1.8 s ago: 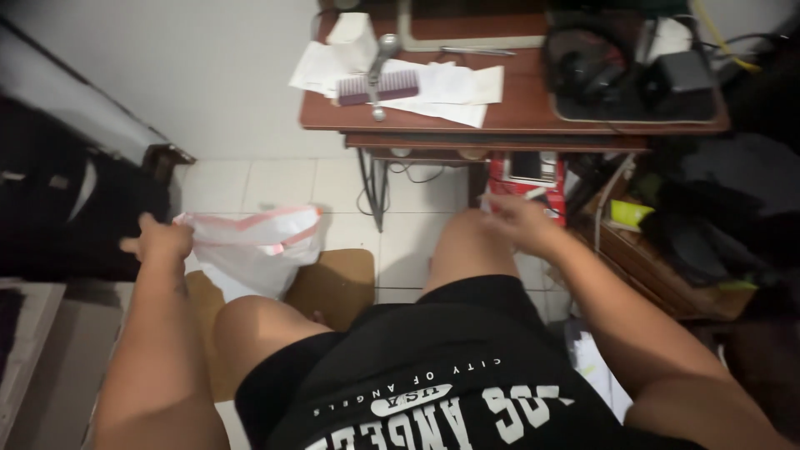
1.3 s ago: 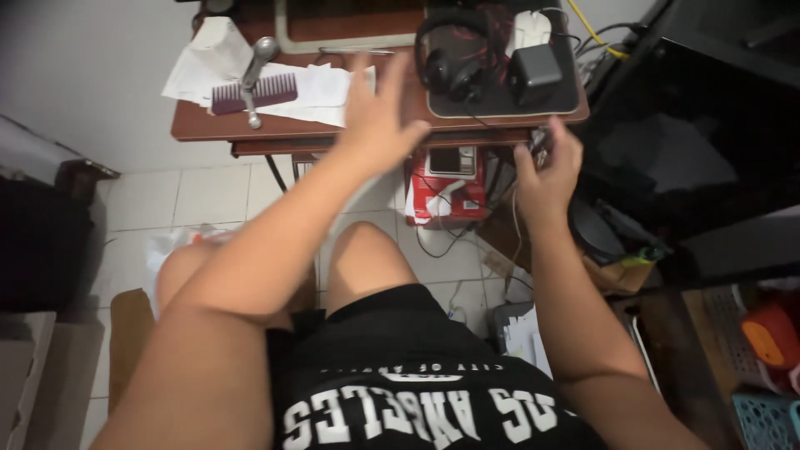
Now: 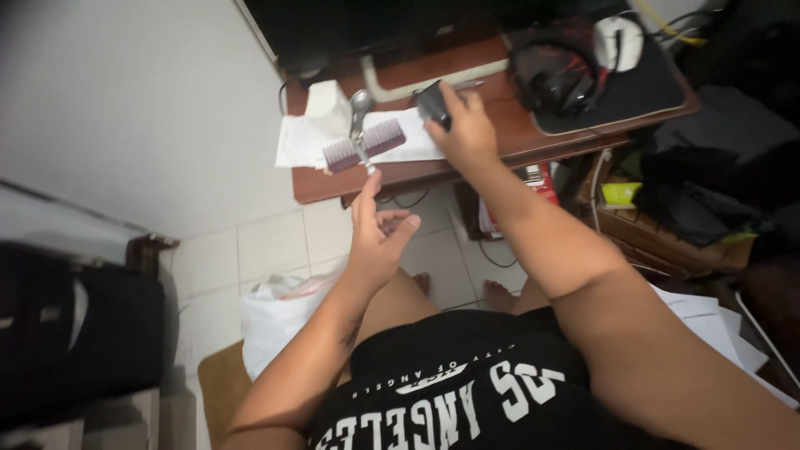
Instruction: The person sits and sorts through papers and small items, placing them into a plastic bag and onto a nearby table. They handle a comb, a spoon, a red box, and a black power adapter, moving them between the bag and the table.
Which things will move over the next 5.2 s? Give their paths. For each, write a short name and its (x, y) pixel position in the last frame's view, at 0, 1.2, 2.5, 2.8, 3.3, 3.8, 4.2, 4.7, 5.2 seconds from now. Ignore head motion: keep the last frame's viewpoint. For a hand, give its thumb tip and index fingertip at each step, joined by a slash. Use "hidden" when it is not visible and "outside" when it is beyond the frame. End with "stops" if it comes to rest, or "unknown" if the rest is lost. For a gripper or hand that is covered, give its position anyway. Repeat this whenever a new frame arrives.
long white paper receipt: hidden outside (444, 125) (329, 197) (242, 231) (282, 235) (302, 168) (350, 153) (318, 156)
purple comb and metal spoon: (364, 145) (364, 145) (364, 145) (364, 145) (364, 145) (339, 155) (368, 133) (363, 75) (355, 126)
left hand: (414, 222)/(378, 172) (606, 191)/(613, 141) (458, 148)/(474, 142) (335, 174)/(335, 154) (257, 213)/(245, 195) (277, 205)/(250, 189) (323, 172)/(291, 144) (364, 156)/(327, 147) (323, 120)/(267, 100)
right hand: (426, 127)/(444, 81) outside (477, 201)/(473, 179) (390, 229)/(381, 211) (362, 204)/(359, 195) (366, 172)/(346, 137) (383, 142)/(368, 120) (376, 80)/(376, 67) (372, 125)/(376, 116)

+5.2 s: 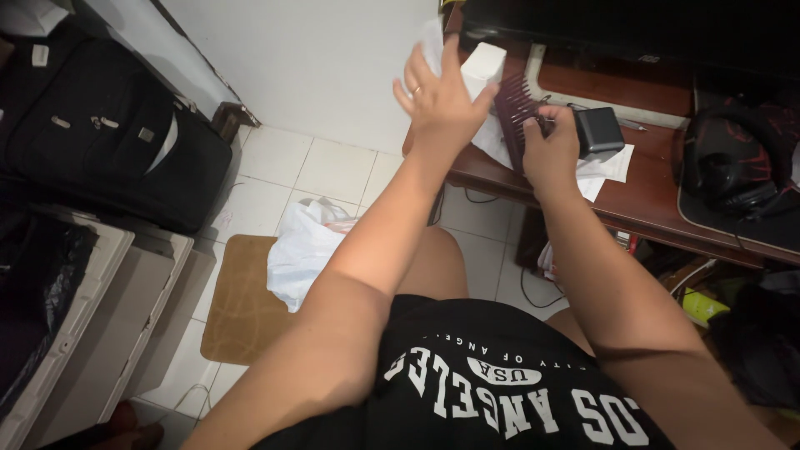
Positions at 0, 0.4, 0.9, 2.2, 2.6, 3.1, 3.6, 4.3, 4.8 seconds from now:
long white paper receipt: (485, 129) (504, 84) stops
purple comb and metal spoon: (516, 112) (521, 112) (525, 110) (554, 91) stops
small white box: (482, 70) (492, 62) (484, 62) (517, 61) stops
white charger with cable: outside outside outside outside outside outside (677, 170) (578, 189) (574, 71)
left hand: (492, 91)/(452, 41) (497, 95)/(461, 73) (480, 88)/(458, 59) (481, 142)/(440, 81) (595, 194)/(610, 136) (689, 249)/(718, 196) (623, 163)/(629, 142) (581, 162)/(590, 148) (554, 115)/(541, 87)
right hand: (531, 120)/(540, 113) (542, 115)/(557, 97) (547, 119)/(547, 95) outside outside outside (674, 206)/(699, 180) (631, 223)/(616, 212) (572, 106)/(567, 92)

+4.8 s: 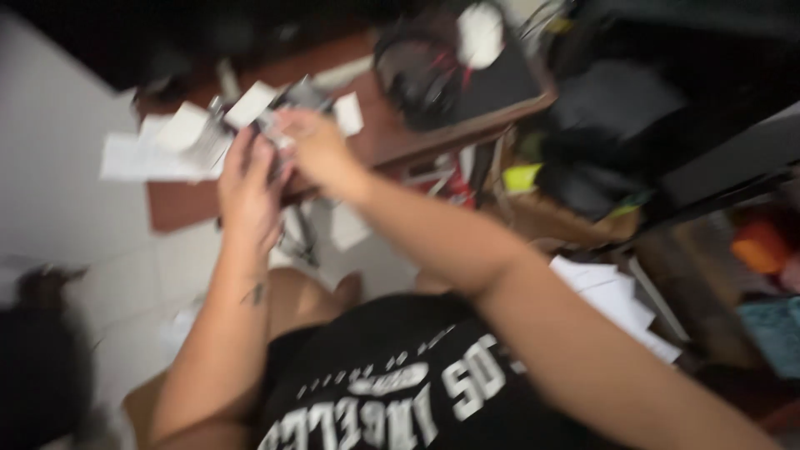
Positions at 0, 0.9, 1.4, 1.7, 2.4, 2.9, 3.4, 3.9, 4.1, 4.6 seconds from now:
black phone tripod: hidden outside outside (520, 98) (385, 173) (374, 193) (383, 198) (344, 215) (342, 213) (290, 218)
left hand: (262, 150)/(248, 129) (282, 131)/(252, 112) (414, 169)/(379, 101) (441, 151)/(400, 99) (327, 176)/(322, 166) (290, 186)/(305, 160) (328, 186)/(319, 151) (275, 222)/(276, 121) (329, 196)/(294, 123) (235, 145)/(253, 160)
right hand: (282, 128)/(276, 117) outside outside (491, 99)/(496, 98) (411, 195)/(408, 144) (391, 231)/(392, 188) (381, 236)/(382, 183) (364, 219)/(352, 222) (360, 236)/(347, 215) (351, 300)/(330, 212)

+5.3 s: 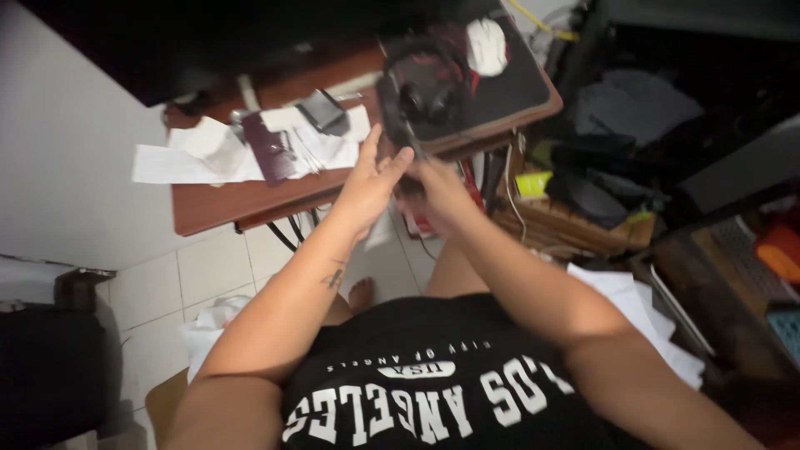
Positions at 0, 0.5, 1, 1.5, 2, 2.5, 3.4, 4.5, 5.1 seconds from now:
black phone tripod: (402, 144) (408, 110) (415, 118) (458, 127) (458, 127) (458, 127) (458, 127) hidden hidden
black metal chair: hidden hidden hidden (542, 382) (542, 382) (542, 382) (542, 382) outside outside
left hand: (407, 152)/(376, 129) (403, 138)/(396, 116) (394, 161)/(389, 135) (402, 167)/(396, 124) (470, 236)/(478, 208) (514, 309)/(531, 285) (419, 281)/(429, 261) (350, 338)/(351, 322) (499, 410)/(505, 403)
right hand: (412, 166)/(401, 167) (384, 139)/(397, 110) (490, 244)/(494, 228) (571, 264)/(578, 259) (697, 280)/(694, 279) (525, 270)/(522, 270) (512, 355)/(510, 353) (478, 439)/(479, 448) (465, 447)/(460, 440)

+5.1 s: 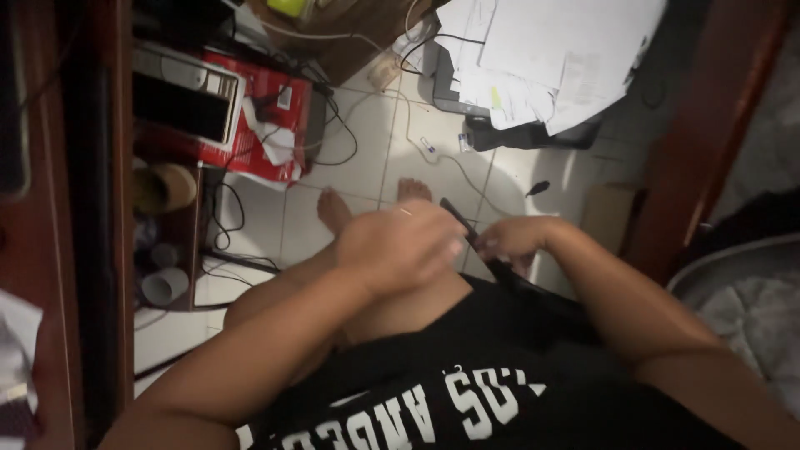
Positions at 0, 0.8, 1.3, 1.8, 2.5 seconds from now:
black metal chair: (550, 300) (628, 368) (661, 364) (679, 439) (646, 363)
left hand: (449, 241)/(449, 227) (525, 304)/(513, 297) (508, 319)/(499, 310) (519, 306)/(510, 292) (427, 118)/(413, 100)
right hand: (481, 247)/(477, 238) (528, 315)/(536, 290) (545, 322)/(556, 323) (581, 369)/(582, 373) (631, 363)/(634, 357)

